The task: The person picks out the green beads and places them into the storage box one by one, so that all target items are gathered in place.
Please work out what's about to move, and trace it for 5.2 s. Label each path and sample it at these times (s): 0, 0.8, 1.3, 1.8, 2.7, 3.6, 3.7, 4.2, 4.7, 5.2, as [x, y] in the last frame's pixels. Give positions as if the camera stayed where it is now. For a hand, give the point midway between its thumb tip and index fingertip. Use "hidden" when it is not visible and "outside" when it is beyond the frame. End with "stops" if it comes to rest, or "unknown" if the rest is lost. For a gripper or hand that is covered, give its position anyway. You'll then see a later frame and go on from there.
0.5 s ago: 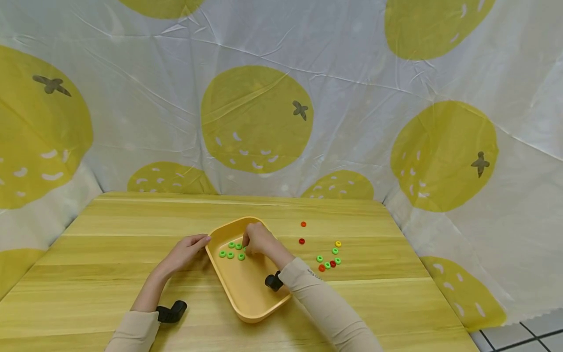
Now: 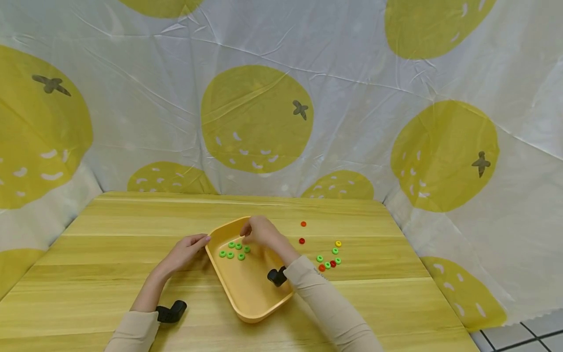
green ring bead: [319, 258] [319, 258] [319, 258] [319, 258] [320, 259] [320, 237] [316, 231] [291, 213] [265, 212] [245, 223]
right hand: [235, 240] [254, 215] [283, 216] [303, 235] [312, 259] [312, 238] [310, 234] [284, 216] [257, 213] [237, 225]

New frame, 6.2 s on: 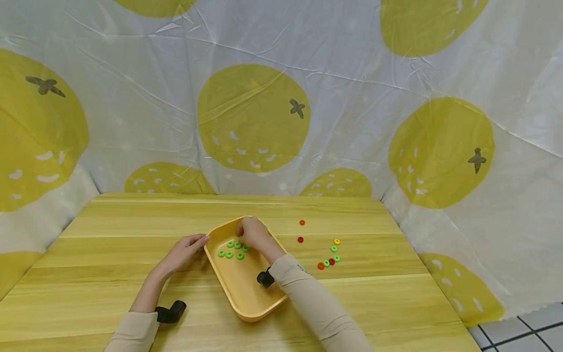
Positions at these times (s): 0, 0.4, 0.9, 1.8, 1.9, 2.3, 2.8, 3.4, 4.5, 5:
green ring bead: [333, 248] [333, 248] [333, 248] [333, 248] [333, 248] [333, 248] [333, 248] [334, 249] [335, 240] [325, 224]
right hand: [232, 238] [233, 238] [234, 226] [275, 211] [280, 211] [302, 216] [322, 231] [327, 246] [328, 241] [319, 225]

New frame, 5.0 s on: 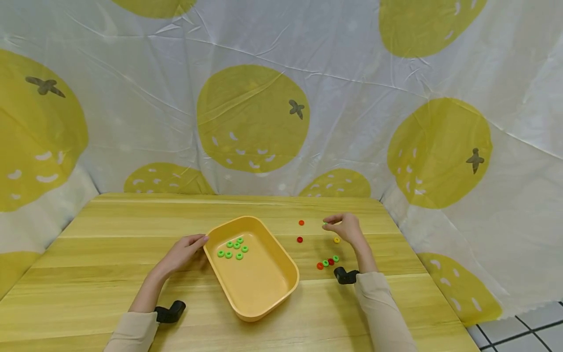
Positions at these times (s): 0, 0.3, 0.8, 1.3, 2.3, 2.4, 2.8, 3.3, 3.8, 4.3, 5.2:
green ring bead: [324, 224] [310, 216] [280, 211] [247, 225] [218, 262] [217, 263] stops
right hand: [318, 225] [303, 218] [272, 213] [238, 228] [213, 264] [212, 266] [211, 269] [210, 259] [220, 239] [246, 222] [298, 228]

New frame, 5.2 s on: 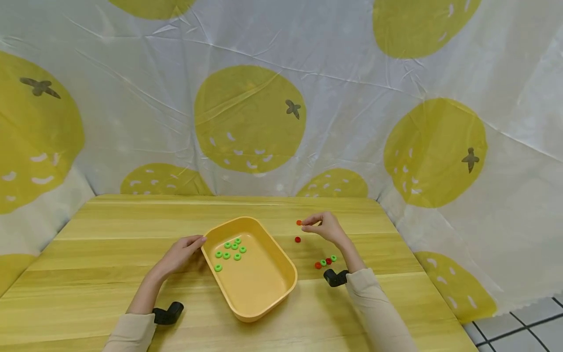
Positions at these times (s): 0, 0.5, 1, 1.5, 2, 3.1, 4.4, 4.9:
green ring bead: [333, 258] [333, 258] [333, 258] [333, 256] [335, 250] [301, 218] [225, 263] [225, 267]
right hand: [296, 228] [318, 245] [327, 256] [327, 259] [329, 253] [294, 221] [217, 266] [219, 270]

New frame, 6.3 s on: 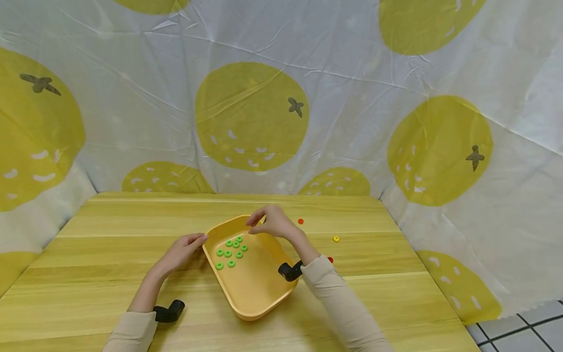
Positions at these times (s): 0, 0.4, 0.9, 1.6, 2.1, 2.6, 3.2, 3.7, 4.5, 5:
green ring bead: [325, 260] [325, 260] [325, 260] [325, 260] [325, 260] [324, 260] [326, 247] [313, 225] [253, 222] [236, 236]
right hand: [241, 230] [265, 215] [293, 217] [314, 244] [316, 258] [317, 263] [319, 250] [305, 228] [247, 225] [229, 240]

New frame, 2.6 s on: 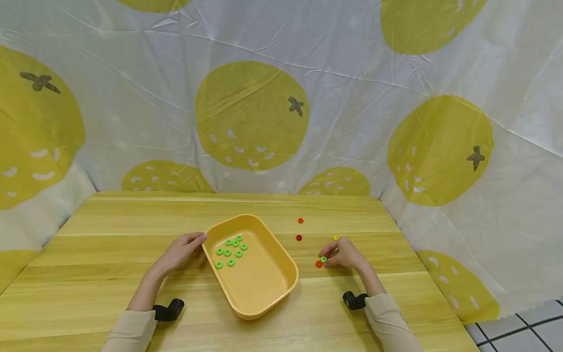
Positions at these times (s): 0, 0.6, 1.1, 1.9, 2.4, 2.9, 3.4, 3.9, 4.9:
green ring bead: [324, 259] [325, 246] [312, 224] [253, 221] [235, 235] [231, 246] [233, 248] stops
right hand: [317, 262] [319, 249] [304, 227] [246, 224] [228, 239] [225, 251] stops

